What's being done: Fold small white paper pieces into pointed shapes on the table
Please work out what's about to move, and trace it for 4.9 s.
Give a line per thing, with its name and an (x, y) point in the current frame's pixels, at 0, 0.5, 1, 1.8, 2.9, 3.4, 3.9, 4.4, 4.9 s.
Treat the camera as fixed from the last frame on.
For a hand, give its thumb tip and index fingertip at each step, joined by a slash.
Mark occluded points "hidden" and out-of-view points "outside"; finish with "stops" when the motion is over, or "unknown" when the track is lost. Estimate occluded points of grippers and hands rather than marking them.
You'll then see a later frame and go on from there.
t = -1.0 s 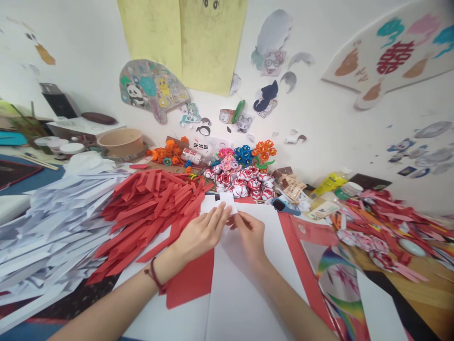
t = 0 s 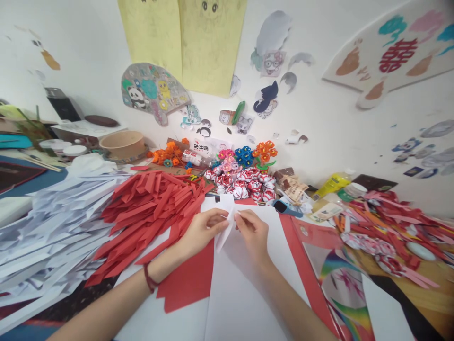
small white folded paper strip: (226, 232) (226, 235) (225, 236) (222, 238) (225, 241) (224, 245) (225, 244) (222, 241) (221, 243)
left hand: (229, 223)/(230, 219) (231, 225)/(231, 224) (231, 224)/(230, 224) (225, 218)/(226, 222) (225, 218)/(222, 223) (223, 220)/(221, 226) (226, 221)/(222, 229) (229, 222)/(224, 232) (228, 222)/(222, 234)
right hand: (237, 216)/(234, 218) (236, 216)/(234, 226) (234, 218)/(232, 225) (232, 220)/(232, 236) (230, 221)/(229, 229) (227, 222)/(227, 231) (230, 220)/(231, 233) stops

